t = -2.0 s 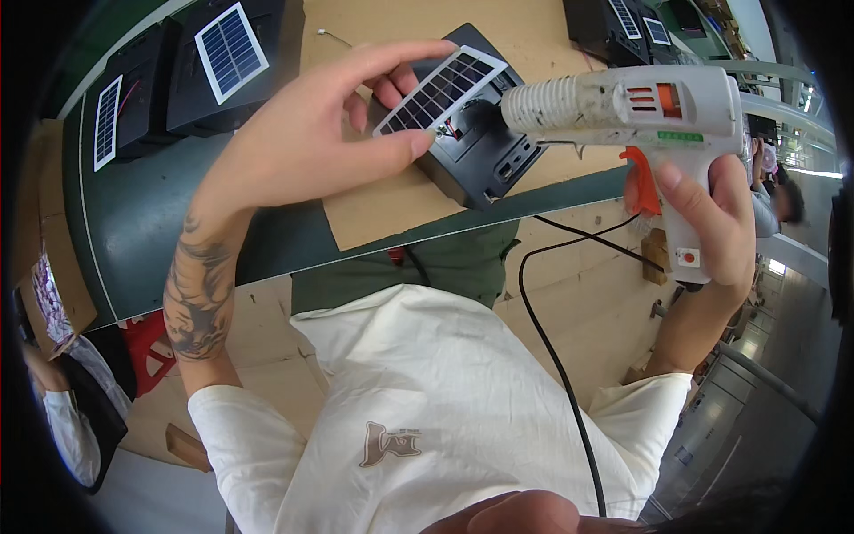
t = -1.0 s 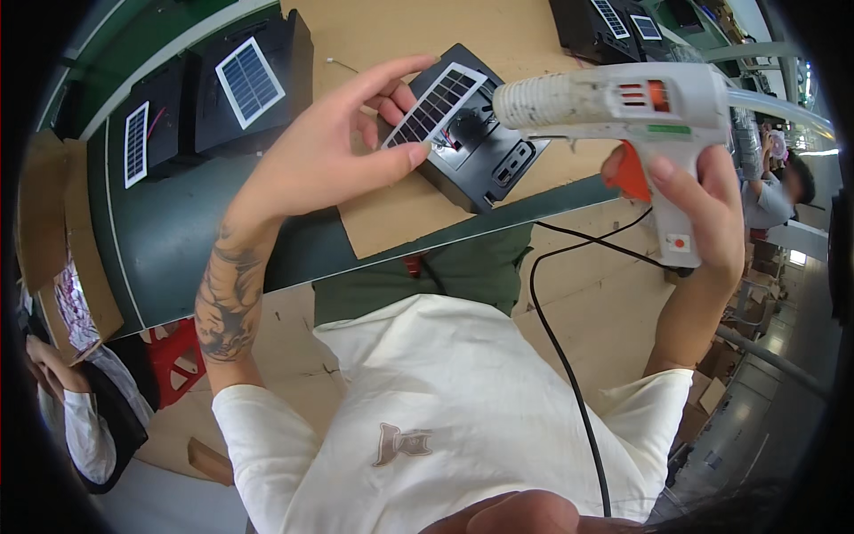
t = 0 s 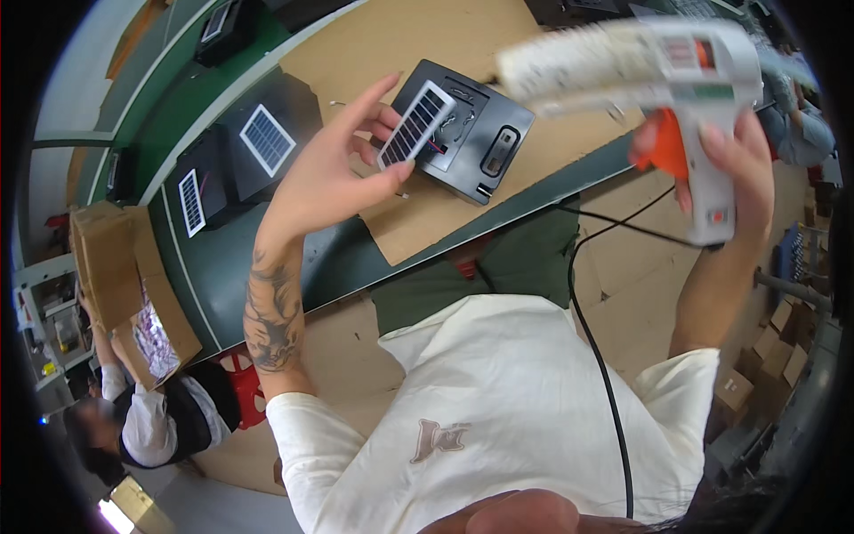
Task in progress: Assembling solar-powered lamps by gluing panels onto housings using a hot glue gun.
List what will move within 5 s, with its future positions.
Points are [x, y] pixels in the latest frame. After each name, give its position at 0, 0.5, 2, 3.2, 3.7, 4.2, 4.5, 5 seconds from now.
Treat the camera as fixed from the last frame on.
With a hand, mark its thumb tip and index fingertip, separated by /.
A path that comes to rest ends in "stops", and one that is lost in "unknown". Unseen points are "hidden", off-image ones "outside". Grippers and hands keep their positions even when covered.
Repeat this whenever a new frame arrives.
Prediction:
white hot glue gun: [667, 77] [655, 191] [644, 205] [657, 205] [647, 213] [644, 197] [560, 150] [622, 140]
black lamp housing: [464, 136] [464, 136] [464, 136] [464, 136] [466, 125] [430, 93] [435, 94] [437, 106]
small white-framed solar panel: [415, 127] [437, 123] [452, 111] [423, 138] [446, 114] hidden hidden hidden
left hand: [403, 168]/[397, 79] [394, 122]/[467, 109] [441, 172]/[470, 116] [386, 184]/[446, 130] [434, 178]/[467, 98] [347, 93]/[412, 78] [364, 103]/[428, 91] [368, 108]/[431, 97]
right hand: [701, 130]/[657, 87] [675, 219]/[641, 189] [658, 233]/[634, 208] [668, 239]/[646, 211] [661, 250]/[640, 214] [667, 244]/[636, 185] [573, 194]/[542, 149] [643, 193]/[609, 137]

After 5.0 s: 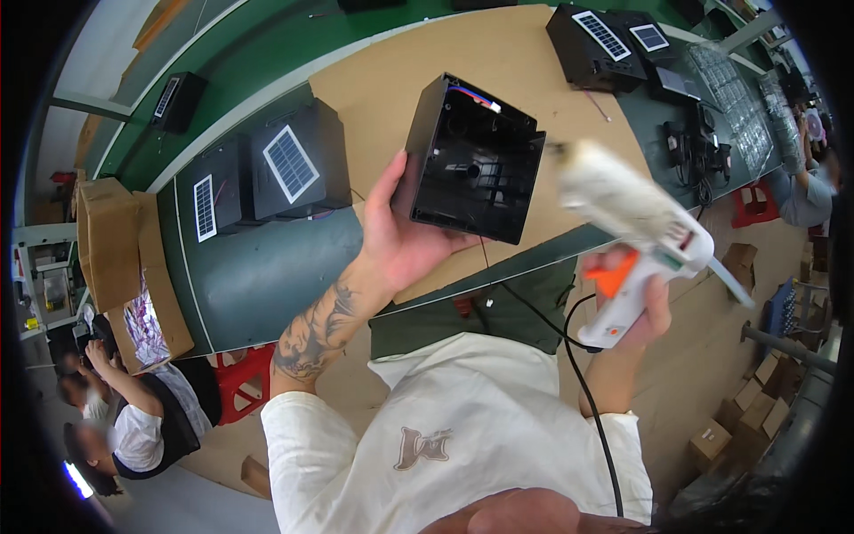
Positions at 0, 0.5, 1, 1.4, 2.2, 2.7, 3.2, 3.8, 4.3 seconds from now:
white hot glue gun: [643, 227] [646, 123] [709, 94] [745, 181] [573, 192] [564, 198] [563, 197] [567, 215] [664, 230]
black lamp housing: [470, 160] [496, 213] [511, 217] [497, 187] [478, 170] [476, 186] [471, 187] [475, 168] outside
left hand: [401, 152]/[464, 148] [448, 185]/[499, 192] [451, 186]/[505, 199] [427, 167]/[494, 175] [405, 158]/[474, 159] [405, 161]/[467, 160] [399, 160]/[467, 161] [411, 166]/[472, 168] outside
right hand: [653, 281]/[631, 221] [638, 193]/[609, 154] [704, 131]/[679, 84] [734, 220]/[714, 174] [556, 230]/[543, 211] [552, 228]/[549, 231] [553, 228]/[552, 232] [550, 257]/[550, 212] [669, 266]/[640, 254]

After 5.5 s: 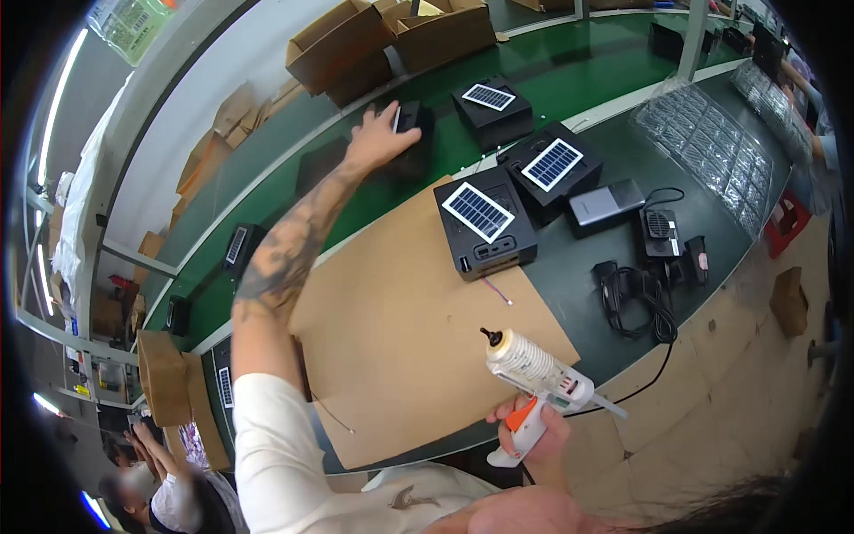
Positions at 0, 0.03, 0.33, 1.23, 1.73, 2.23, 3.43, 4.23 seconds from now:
white hot glue gun: [544, 378] [544, 378] [544, 373] [568, 370] [574, 352] [583, 338] [562, 338] [569, 342]
black lamp housing with solar panel: [407, 133] [403, 140] [391, 241] [395, 255] stops
black lamp housing with solar panel: [492, 111] [492, 111] [492, 111] [493, 90] [282, 254] [326, 313] stops
black lamp housing: [243, 248] [243, 248] [243, 248] [243, 248] [243, 248] [243, 248] [395, 392] [388, 411]
small white-framed solar panel: [235, 244] [235, 244] [235, 244] [235, 244] [235, 244] [235, 244] [404, 416] [413, 430]
left hand: [412, 133]/[385, 101] [409, 144]/[384, 108] [407, 240]/[378, 184] [500, 104]/[488, 48] [288, 282]/[294, 189] [303, 279]/[287, 220] [389, 455]/[358, 400] [361, 451]/[407, 448]
right hand: [548, 410]/[513, 405] [549, 409]/[514, 404] [550, 402]/[515, 399] [570, 404]/[543, 392] [575, 364]/[556, 353] [590, 364]/[568, 354] [569, 353]/[552, 343] [579, 364]/[561, 352]

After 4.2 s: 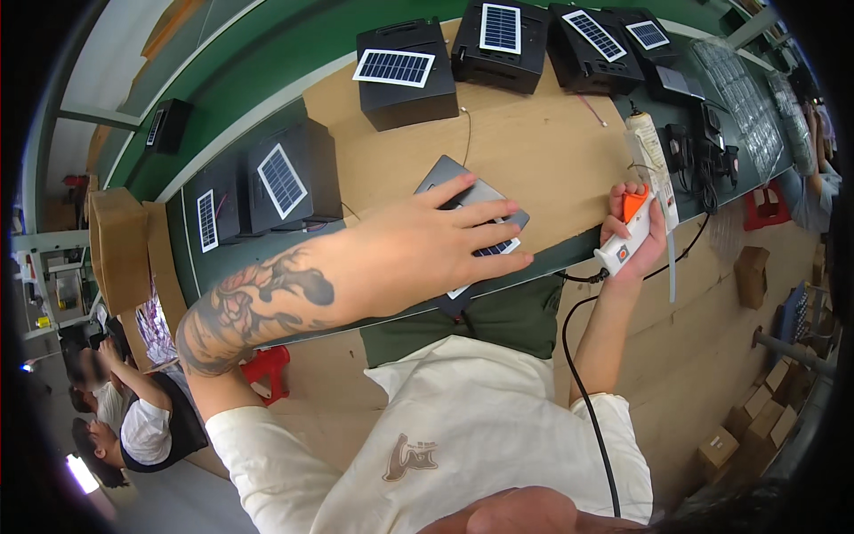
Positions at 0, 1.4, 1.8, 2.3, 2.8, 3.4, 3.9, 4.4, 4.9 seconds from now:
white hot glue gun: [651, 180] [578, 229] [577, 226] [574, 229] [588, 234] [590, 237] [601, 241] [591, 207] [593, 214]
small white-framed solar panel: [483, 254] [420, 252] [422, 254] stops
left hand: [443, 272]/[530, 255] [437, 294]/[415, 212] unknown
right hand: [656, 204]/[644, 187] [596, 262]/[572, 228] [595, 256]/[573, 235] [585, 263]/[572, 240] [599, 269]/[588, 250] [603, 273]/[595, 245] [612, 281]/[604, 242] [604, 249]/[601, 211] [602, 257]/[608, 209]

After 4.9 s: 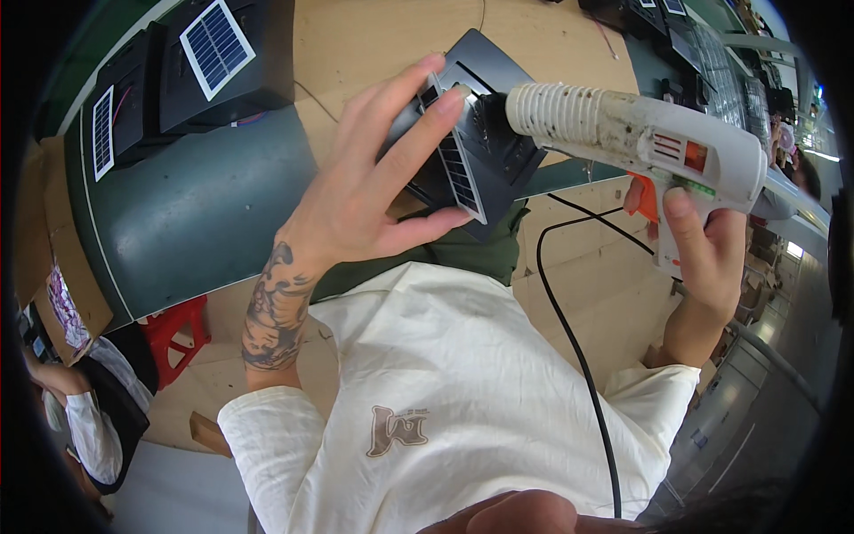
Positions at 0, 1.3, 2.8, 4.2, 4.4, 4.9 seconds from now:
white hot glue gun: [654, 144] [742, 144] [604, 188] [576, 179] [575, 198] [608, 197]
black lamp housing: [474, 131] [474, 131] [466, 137] [443, 93] [427, 81] [443, 90]
small white-framed solar panel: [455, 158] [473, 133] [467, 134] hidden hidden hidden
left hand: [449, 209]/[470, 97] [460, 185]/[488, 73] [469, 217]/[490, 136] [326, 114]/[385, 77] [308, 112]/[367, 70] [312, 136]/[365, 97]
right hand: [671, 193]/[659, 143] [743, 195]/[707, 151] [619, 220]/[590, 187] [574, 245]/[536, 218] [578, 261]/[536, 228] [610, 253]/[570, 204]

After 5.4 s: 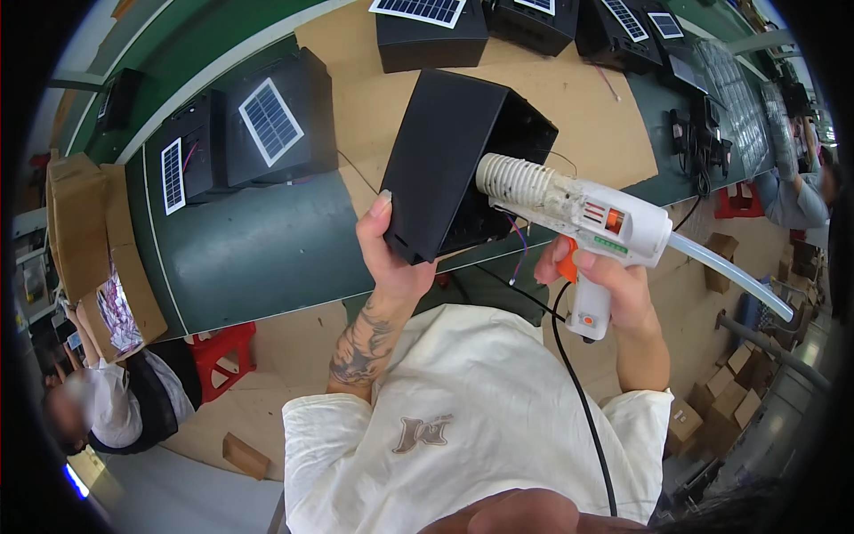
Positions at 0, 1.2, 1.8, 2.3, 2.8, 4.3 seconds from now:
white hot glue gun: [587, 216] [579, 224] [583, 226] [581, 225] [559, 275] [619, 182]
black lamp housing: [460, 163] [449, 175] [450, 178] [449, 182] [458, 198] outside
black lamp housing with solar panel: [117, 100] [117, 100] [117, 100] [117, 100] [117, 100] outside
left hand: [365, 206]/[409, 170] [349, 214]/[392, 180] [350, 214]/[398, 181] [352, 220]/[399, 184] [345, 230]/[394, 192] outside
right hand: [582, 262]/[559, 245] [571, 267]/[559, 254] [575, 268]/[563, 253] [575, 270]/[553, 247] [557, 297]/[550, 275] [632, 213]/[599, 209]

